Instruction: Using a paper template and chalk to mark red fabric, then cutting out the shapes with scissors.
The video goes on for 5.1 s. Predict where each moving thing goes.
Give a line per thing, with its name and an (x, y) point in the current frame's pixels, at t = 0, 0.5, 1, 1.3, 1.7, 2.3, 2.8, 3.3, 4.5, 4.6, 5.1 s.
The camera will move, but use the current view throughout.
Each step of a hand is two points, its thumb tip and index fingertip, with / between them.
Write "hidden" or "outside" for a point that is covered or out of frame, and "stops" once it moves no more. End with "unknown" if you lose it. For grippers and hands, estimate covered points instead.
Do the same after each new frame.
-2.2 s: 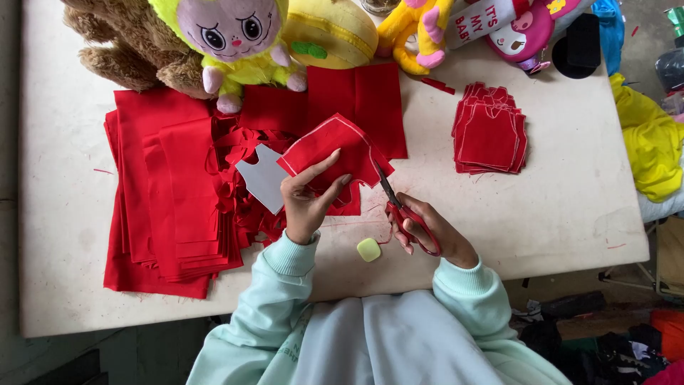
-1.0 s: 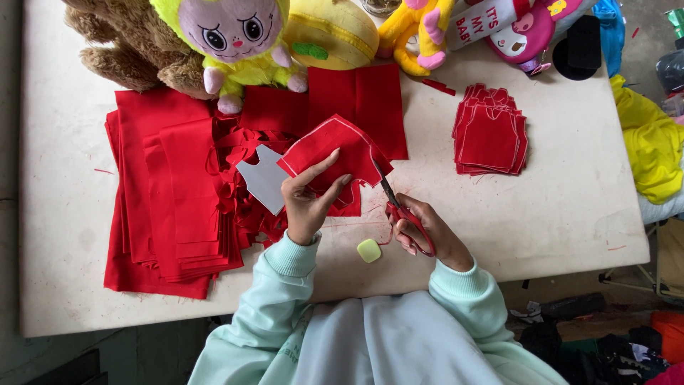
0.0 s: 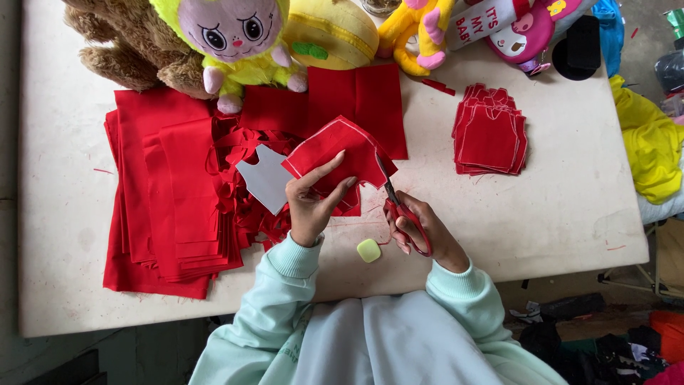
left hand: (354, 180)/(341, 153) (354, 180)/(339, 154) (360, 186)/(347, 158) (361, 185)/(347, 158) (359, 184)/(344, 155) (365, 186)/(344, 154) (365, 185)/(340, 153) (368, 187)/(342, 154) (349, 180)/(333, 150) (347, 181)/(332, 150) (353, 188)/(341, 154)
right hand: (397, 221)/(388, 220) (391, 219)/(387, 219) (397, 218)/(386, 216) (395, 218)/(387, 215) (393, 218)/(384, 215) (395, 213)/(379, 210) (388, 210)/(375, 210) (392, 208)/(376, 211) (389, 222)/(389, 220) (391, 223)/(390, 222) (398, 224)/(392, 221)

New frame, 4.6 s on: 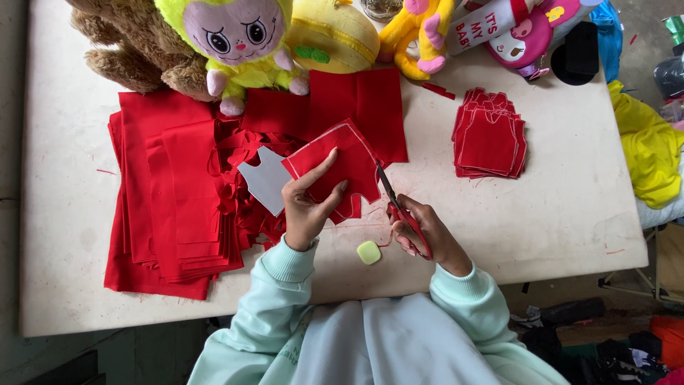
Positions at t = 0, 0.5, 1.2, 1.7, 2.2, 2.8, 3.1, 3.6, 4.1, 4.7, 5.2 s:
chalk-marked red fabric piece: (336, 167) (342, 170) (341, 170) (341, 170) (346, 173) (345, 173) (345, 172) (350, 175) stops
left hand: (348, 183)/(333, 152) (354, 190)/(343, 156) (354, 190)/(344, 155) (354, 189)/(344, 155) (357, 193)/(349, 160) (358, 192)/(348, 158) (358, 191)/(348, 159) (357, 194)/(350, 164) stops

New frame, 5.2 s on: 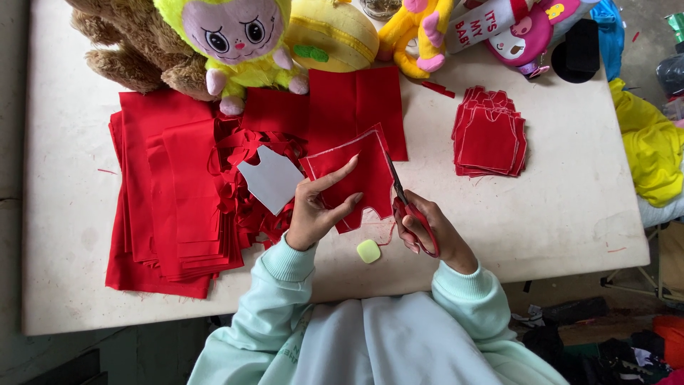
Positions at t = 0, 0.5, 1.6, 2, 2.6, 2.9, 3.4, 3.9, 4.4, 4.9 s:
chalk-marked red fabric piece: (351, 176) (351, 177) (353, 178) (358, 184) (357, 182) (361, 186) (361, 186) (363, 190) stops
left hand: (359, 197)/(351, 165) (360, 196)/(352, 164) (360, 199)/(354, 166) (367, 204)/(363, 167) (363, 202)/(360, 169) (368, 209)/(366, 173) (368, 208)/(366, 172) (372, 210)/(371, 172) (374, 210)/(373, 172) (375, 214)/(374, 176)

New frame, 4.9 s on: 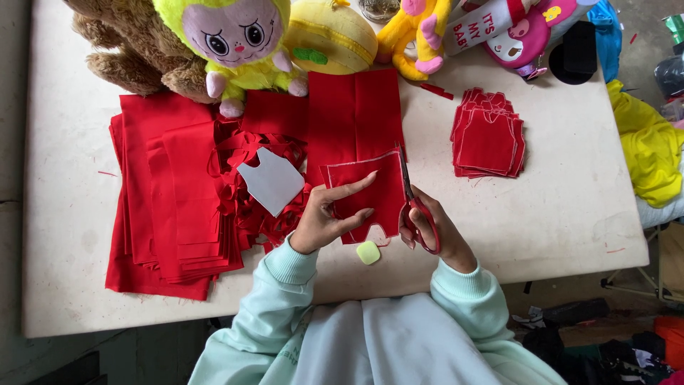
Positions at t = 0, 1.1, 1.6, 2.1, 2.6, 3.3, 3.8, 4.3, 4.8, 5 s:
red-handled scissors: (410, 198) (421, 179) (431, 172) (424, 178) (401, 204) stops
chalk-marked red fabric piece: (366, 194) (367, 213) (367, 196) (359, 189) (338, 173) (332, 169) (334, 170) (334, 166) stops
left hand: (374, 215)/(373, 178) (369, 223)/(380, 193) (334, 185)/(328, 145) (368, 192)/(363, 189) (334, 174)/(330, 184) (335, 163)/(330, 162) (342, 170)/(333, 159) (339, 172)/(328, 158) (337, 168)/(326, 156) (336, 167)/(325, 155)
right hand: (410, 209)/(394, 215) (402, 199)/(398, 189) (389, 188)/(405, 172) (382, 188)/(401, 178) (402, 237)/(380, 215) (401, 248)/(392, 226) (402, 240)/(392, 224) (404, 240)/(395, 223) stops

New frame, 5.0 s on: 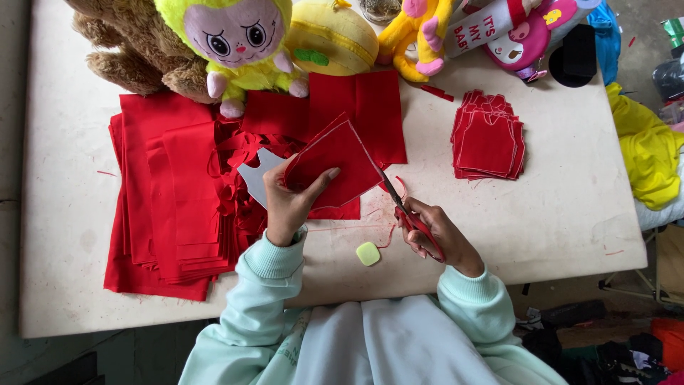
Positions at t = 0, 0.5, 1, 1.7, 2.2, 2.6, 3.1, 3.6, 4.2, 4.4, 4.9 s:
chalk-marked red fabric piece: (335, 165) (335, 166) (341, 171) (340, 169) (346, 174) (344, 171) (346, 173) stops
left hand: (337, 167)/(327, 155) (340, 168)/(330, 158) (347, 176)/(337, 162) (345, 172)/(335, 159) (353, 179)/(344, 167) (350, 174)/(341, 164) (353, 178)/(344, 165) stops

